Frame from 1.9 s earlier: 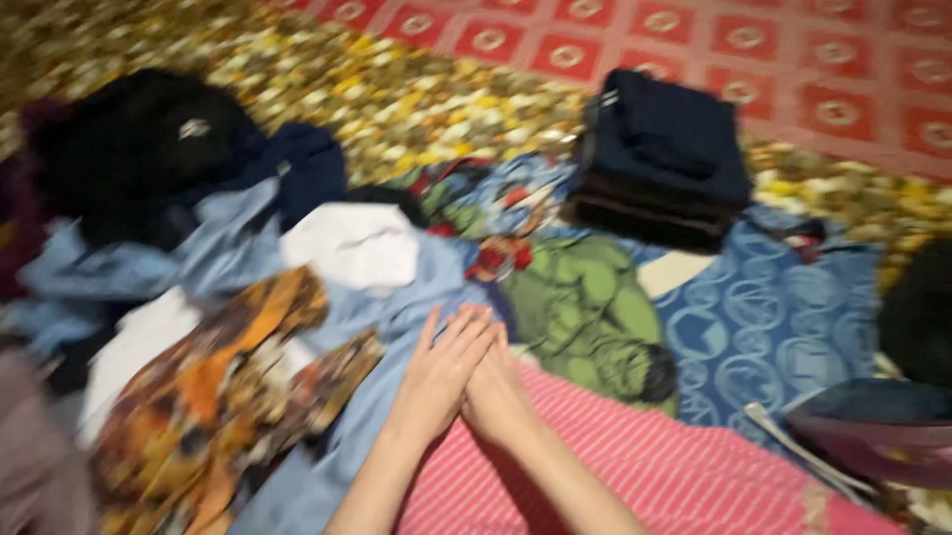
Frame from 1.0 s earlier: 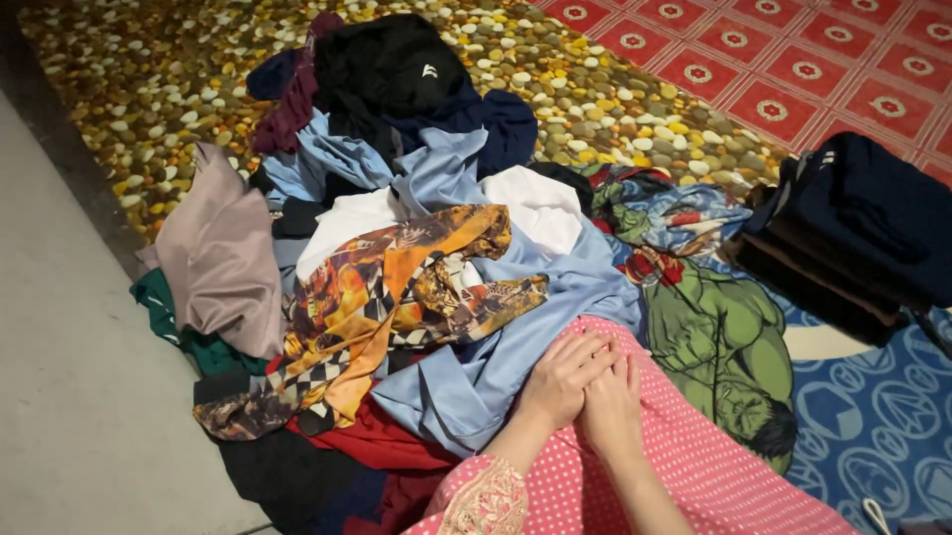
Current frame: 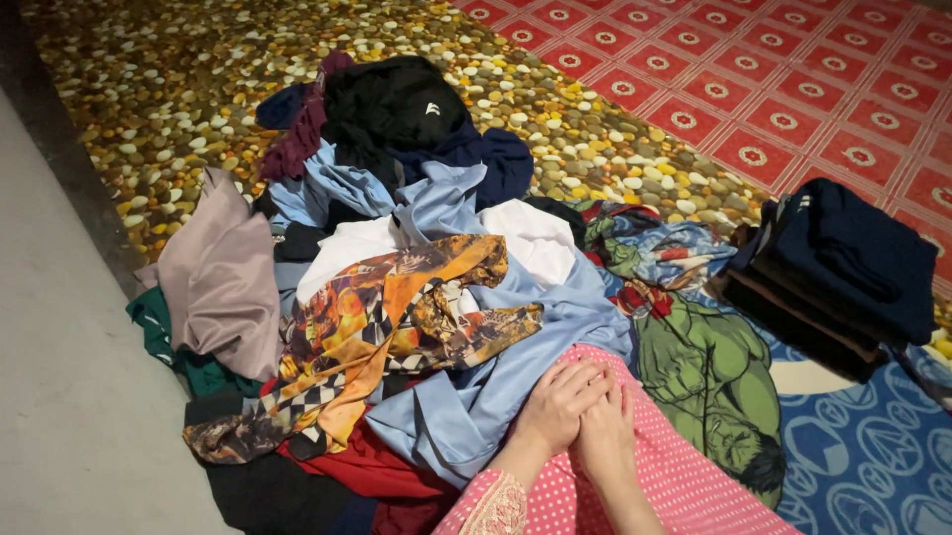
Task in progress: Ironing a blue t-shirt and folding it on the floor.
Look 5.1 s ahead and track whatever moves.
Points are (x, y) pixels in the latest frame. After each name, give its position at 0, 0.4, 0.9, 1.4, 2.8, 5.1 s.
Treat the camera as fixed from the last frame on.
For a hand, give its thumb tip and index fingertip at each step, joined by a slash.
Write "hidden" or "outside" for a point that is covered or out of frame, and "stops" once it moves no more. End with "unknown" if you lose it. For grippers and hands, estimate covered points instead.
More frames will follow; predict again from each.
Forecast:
left hand: (590, 399)/(609, 380) (594, 399)/(610, 384) (591, 406)/(609, 386) (372, 368)/(360, 330) (310, 331)/(310, 331) unknown
right hand: (578, 410)/(580, 372) (583, 415)/(583, 377) (586, 418)/(588, 375) (478, 472)/(467, 388) (497, 434)/(487, 408) unknown

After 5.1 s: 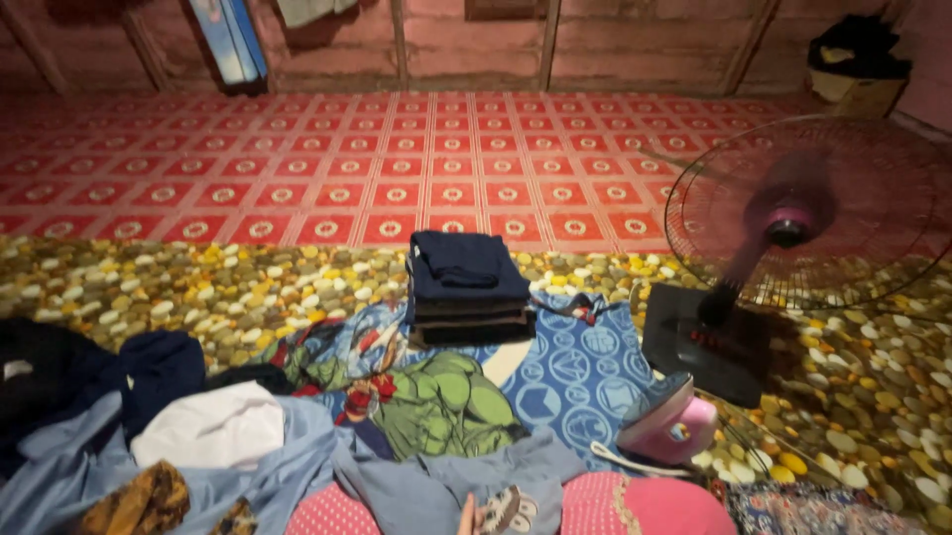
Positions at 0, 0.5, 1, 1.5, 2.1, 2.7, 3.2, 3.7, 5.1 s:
blue-grey t-shirt with cartoon print: hidden (489, 419) (483, 404) (454, 430) (456, 432) (476, 470) (483, 515) (463, 518) (523, 497)

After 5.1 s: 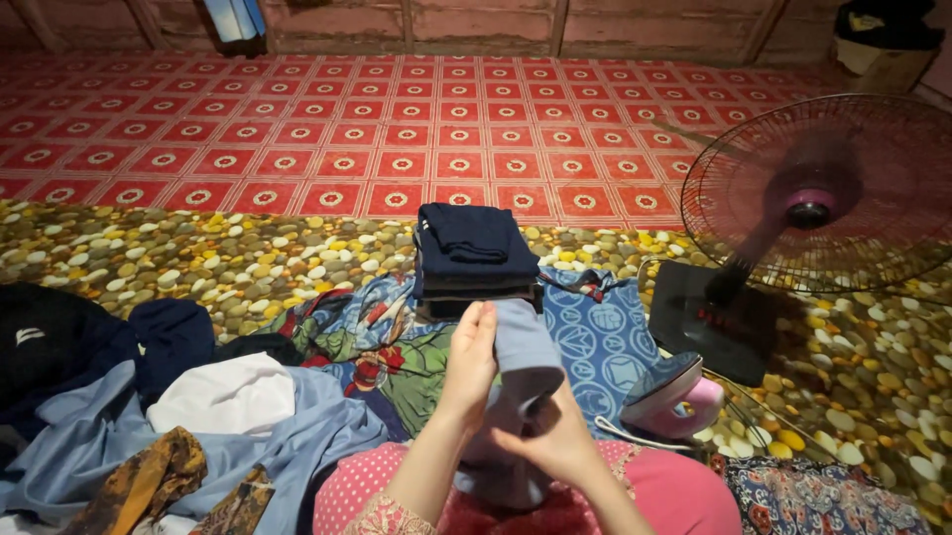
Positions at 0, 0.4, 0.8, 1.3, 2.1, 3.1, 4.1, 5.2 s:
blue-grey t-shirt with cartoon print: (518, 389) (487, 371) (471, 387) (467, 397) (465, 402) (543, 341) (510, 497) (479, 469)
left hand: (484, 308)/(502, 316) (337, 277)/(344, 260) (383, 356)/(358, 336) (423, 440)/(431, 431) (444, 456)/(443, 447) (346, 336)/(347, 306) outside (433, 366)/(427, 376)
right hand: (498, 425)/(528, 365) (584, 387)/(569, 360) (566, 389)/(570, 372) (507, 437)/(513, 437) (490, 460)/(491, 454) (750, 260)/(748, 274) (687, 526)/outside (442, 399)/(437, 370)

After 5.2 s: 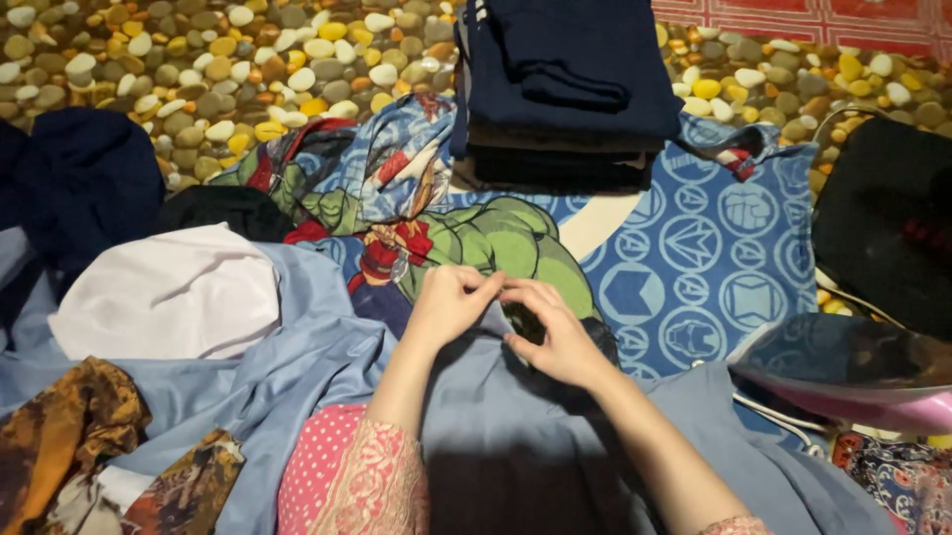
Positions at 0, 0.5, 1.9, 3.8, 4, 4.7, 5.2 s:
blue-grey t-shirt with cartoon print: (558, 446) (577, 491) (592, 360) (547, 347) (550, 351) (546, 336) (548, 313)
left hand: (498, 282)/(487, 290) (505, 320)/(484, 322) (326, 50)/(299, 4) (400, 364)/(387, 332) (396, 353)/(387, 326) (416, 287)/(420, 267) (384, 213)/(401, 190)
right hand: (512, 338)/(507, 296) (543, 406)/(560, 375) (779, 266)/(759, 245) outside (399, 462)/(409, 410) (394, 436)/(396, 412) (606, 337)/(621, 304)

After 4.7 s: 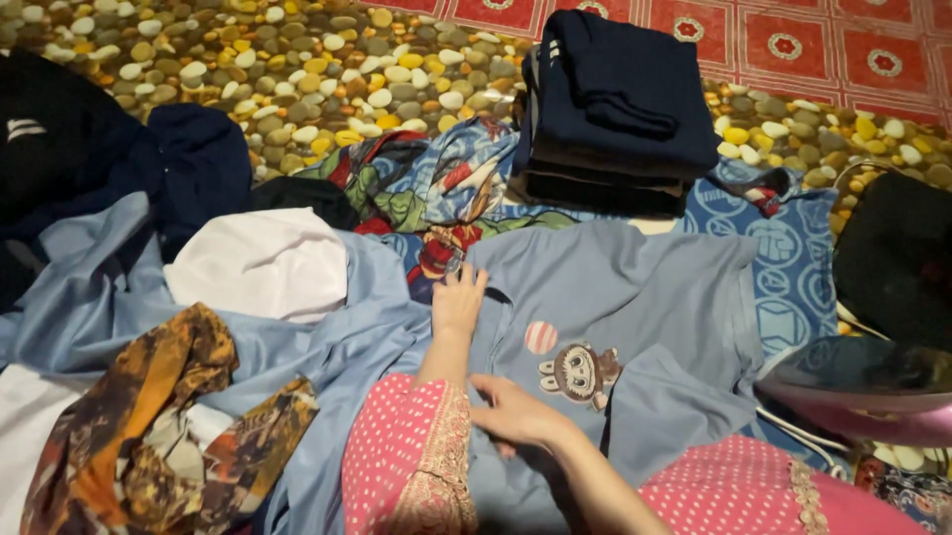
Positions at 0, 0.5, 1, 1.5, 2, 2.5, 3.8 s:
blue-grey t-shirt with cartoon print: (602, 342) (623, 309) outside (818, 292) outside (604, 480) (595, 493)
left hand: (472, 287)/(478, 268) (469, 205)/(486, 188) outside outside (546, 131)/(559, 91) outside outside
right hand: (459, 415)/(456, 396) (687, 331)/(703, 301) outside outside outside outside outside

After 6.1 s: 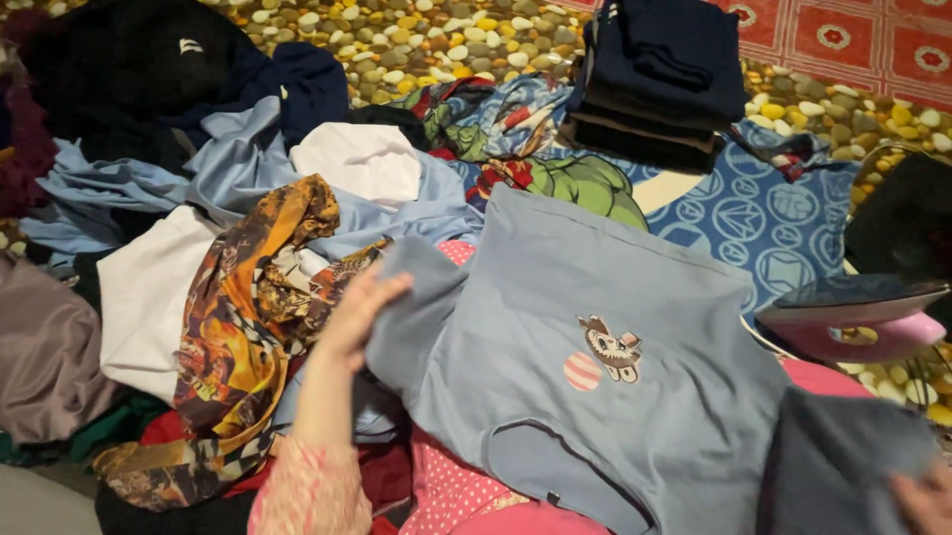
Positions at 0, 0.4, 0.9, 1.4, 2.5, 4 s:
blue-grey t-shirt with cartoon print: (595, 364) (571, 341) (568, 342) (561, 366) (534, 338) (537, 344)
left hand: (404, 279)/(413, 270) (533, 393)/(516, 366) (505, 423)/(500, 387) (445, 441)/(411, 422) (484, 451)/(454, 438) (466, 487)/(441, 479)

